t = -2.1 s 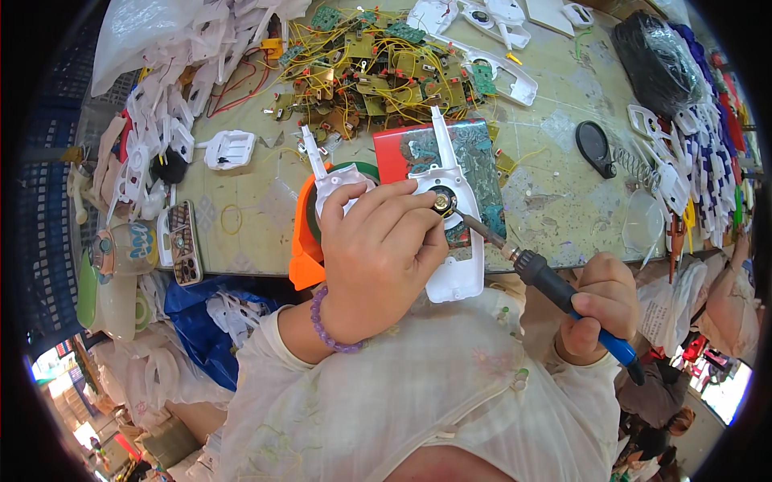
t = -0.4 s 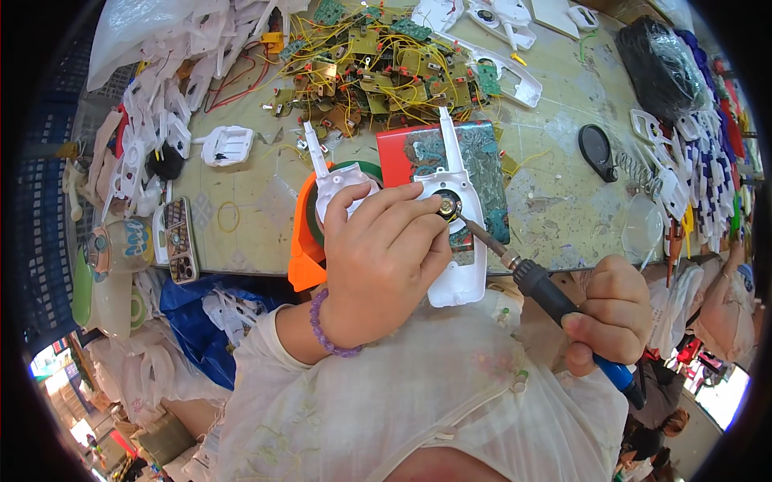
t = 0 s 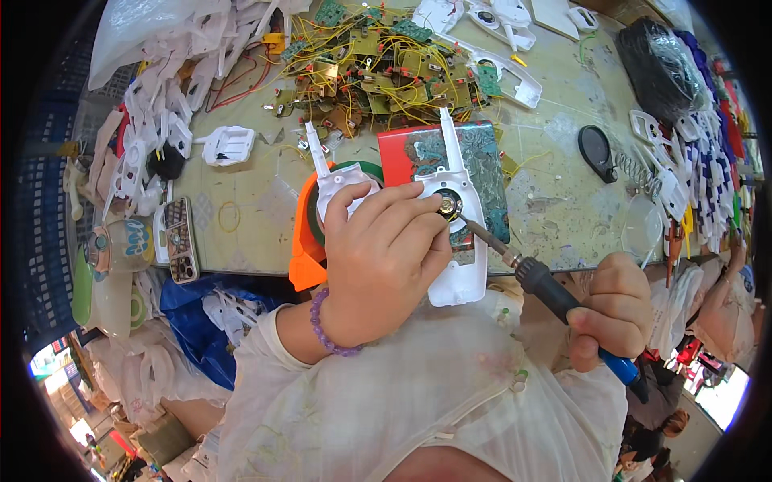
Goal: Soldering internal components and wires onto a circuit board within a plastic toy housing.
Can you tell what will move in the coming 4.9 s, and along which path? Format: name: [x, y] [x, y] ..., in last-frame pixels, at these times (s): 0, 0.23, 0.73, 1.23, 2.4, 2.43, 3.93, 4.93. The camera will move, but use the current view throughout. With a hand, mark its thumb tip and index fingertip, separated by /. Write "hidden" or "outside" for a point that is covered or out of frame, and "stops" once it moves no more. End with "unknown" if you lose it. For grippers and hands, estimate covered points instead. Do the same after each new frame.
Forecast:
blue and black soldering iron: [555, 296] [602, 259] [694, 254] [661, 195] [645, 182] [645, 182] [645, 182] [685, 234]
white toy back shell: [344, 193] [343, 193] [343, 188] [344, 189] [348, 221] [348, 221] [348, 221] [339, 183]
right hand: [568, 340]/[579, 317] [613, 326]/[629, 287] [686, 277]/[695, 280] [647, 194]/[654, 198] [469, 284]/[465, 269] [468, 288]/[464, 274] [484, 224]/[507, 210] [702, 263]/[703, 263]

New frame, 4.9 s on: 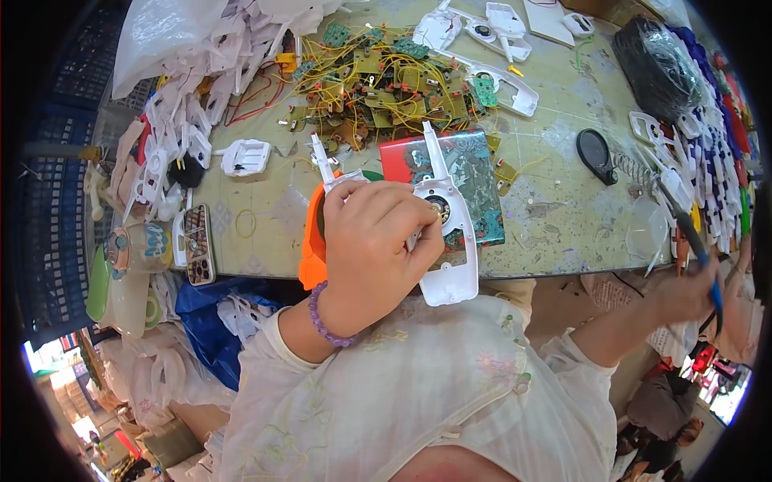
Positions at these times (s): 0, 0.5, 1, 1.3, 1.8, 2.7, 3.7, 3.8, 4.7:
blue and black soldering iron: [689, 231] [557, 282] [543, 278] [541, 280] [536, 274] [557, 272] [644, 182] stops
white toy front shell with speaker: [445, 225] [450, 226] [449, 226] [449, 226] [451, 227] [448, 225] [446, 226] [448, 227] [437, 177]
white toy back shell: [345, 188] [350, 188] [351, 193] [350, 194] [352, 194] [347, 197] [349, 197] [348, 197] [348, 208]
left hand: [429, 223]/[425, 226] [430, 227]/[429, 226] [432, 228]/[429, 228] [432, 229]/[428, 227] [436, 232]/[431, 227] [436, 231]/[431, 231] [431, 231]/[430, 228] [433, 231]/[432, 224] [368, 259]/[387, 247]
right hand: [707, 259]/[709, 259] [594, 339]/[599, 305] [578, 348]/[585, 305] [569, 336]/[581, 308] [560, 328]/[574, 306] [591, 338]/[601, 317] [602, 227]/[608, 218] [481, 295]/[497, 266] [458, 246]/[461, 214]

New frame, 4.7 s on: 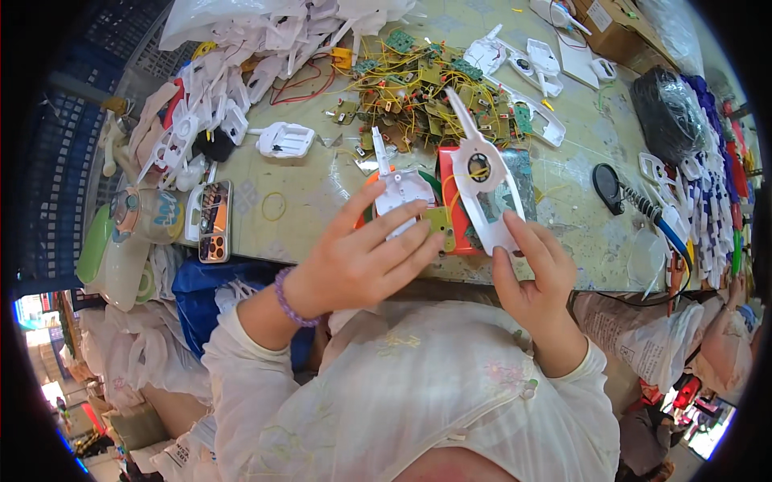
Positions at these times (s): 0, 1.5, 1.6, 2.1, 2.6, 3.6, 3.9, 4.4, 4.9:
white toy front shell with speaker: [485, 184] [234, 310] [216, 327] hidden hidden hidden hidden hidden hidden
white toy back shell: [403, 200] [221, 260] hidden hidden hidden hidden hidden hidden hidden
white toy back shell: [285, 141] [285, 141] [285, 141] [285, 141] [278, 135] [404, 205] [410, 209] [405, 216] [405, 216]
white toy shell with red wire: [543, 58] [543, 58] [543, 58] [543, 58] [543, 58] [543, 58] [543, 58] [544, 74] [554, 83]
left hand: [411, 252]/[433, 242] [241, 266]/[251, 251] [223, 295]/[226, 290] [225, 275]/[220, 272] [278, 160]/[276, 148] [416, 251]/[415, 195] [422, 254]/[419, 202] [407, 254]/[406, 205] [407, 233]/[407, 193]
right hand: [494, 250]/[504, 219] [487, 322]/[487, 324] [485, 315]/[481, 318] [472, 308]/[464, 305] [490, 298]/[485, 295] [441, 233]/[429, 219] [539, 100]/[540, 94] [561, 99]/[560, 97] [622, 102]/[617, 100]

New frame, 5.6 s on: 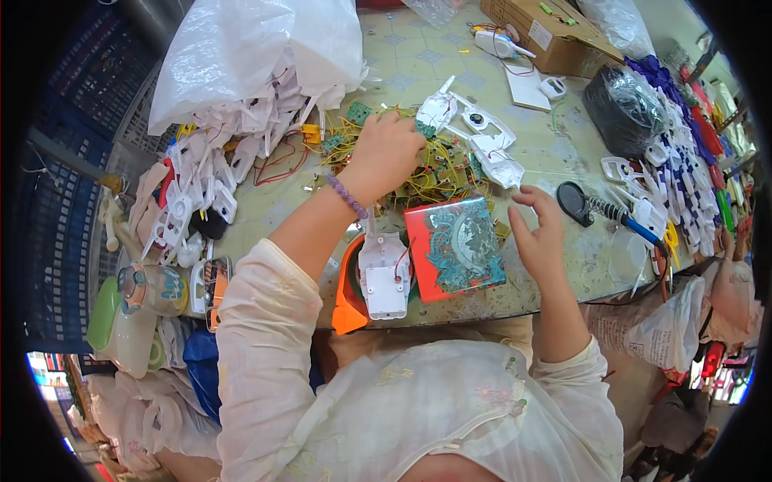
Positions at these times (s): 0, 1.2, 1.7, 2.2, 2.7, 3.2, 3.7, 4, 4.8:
green circuit board with yellow wires: hidden hidden [444, 164] [446, 148] [458, 157] [445, 162] [467, 201] [445, 249] [446, 250]
left hand: [413, 158]/[415, 151] [413, 155]/[412, 148] [424, 157]/[427, 148] [438, 135]/[433, 106] [444, 198]/[423, 176] [420, 185]/[421, 171] [431, 241]/[444, 233] [395, 214]/[410, 213] [406, 272]/[406, 260]
right hand: [513, 210]/[519, 199] [496, 185]/[497, 176] [465, 165]/[476, 162] [465, 151]/[466, 154] [476, 162]/[474, 141] [476, 181]/[470, 152] [487, 207]/[476, 179] [463, 244]/[445, 236] [432, 256]/[425, 243]

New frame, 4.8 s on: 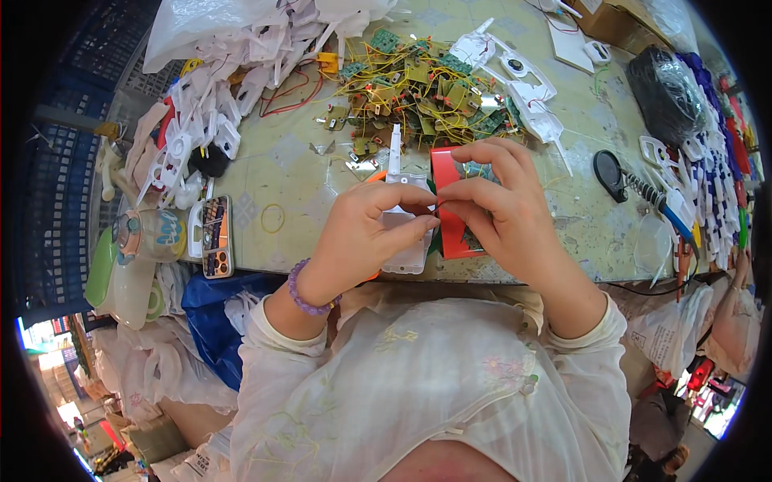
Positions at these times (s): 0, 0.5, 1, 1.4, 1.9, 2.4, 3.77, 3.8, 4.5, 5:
blue and black soldering iron: [653, 196] [653, 196] [653, 196] [653, 196] [657, 200] [693, 313] [531, 289] [531, 289] [565, 272] [509, 139]
white toy back shell: [407, 223] [404, 225] [418, 216] [402, 189] stops
left hand: [428, 222]/[429, 207] [430, 220]/[433, 212] [440, 232]/[448, 221] stops
right hand: [460, 206]/[455, 190] [455, 279]/[455, 267] [476, 211]/[483, 181] [590, 210]/[602, 197] [678, 200]/[673, 204] [705, 319]/[706, 331] [555, 349]/[559, 327] [554, 349]/[559, 328] [569, 340]/[581, 313] [512, 206]/[523, 170]

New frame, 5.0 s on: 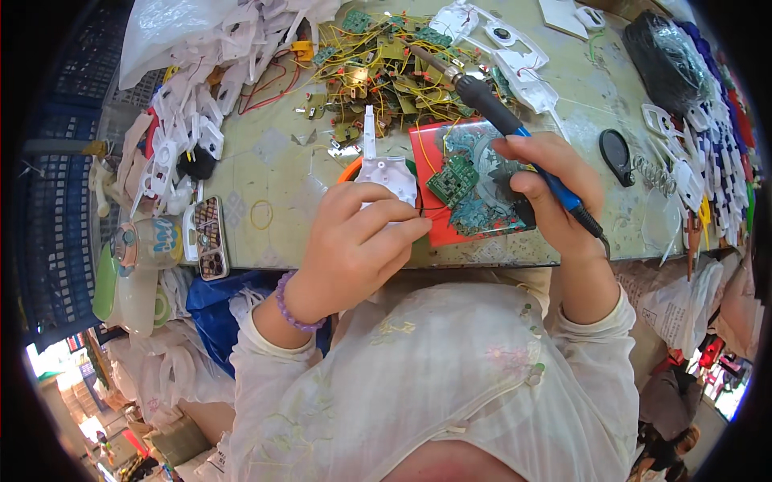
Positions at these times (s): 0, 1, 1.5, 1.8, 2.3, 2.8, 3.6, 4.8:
blue and black soldering iron: [492, 108] [456, 132] [585, 182] [583, 251] [576, 253] [570, 255] [573, 274] [659, 184]
white toy back shell: [387, 187] [398, 198] [394, 174] [394, 174] [394, 174] [394, 174] [394, 174] hidden
left hand: [401, 237]/[418, 222] [441, 213]/[447, 204] [442, 221]/[451, 207] [441, 223]/[449, 206] [437, 229]/[449, 210] [439, 228]/[449, 210] [436, 231]/[447, 212] [446, 215]/[450, 200]
right hand: [503, 183]/[510, 142] [479, 196]/[462, 161] [612, 229]/[613, 198] [614, 287]/[614, 263] unknown

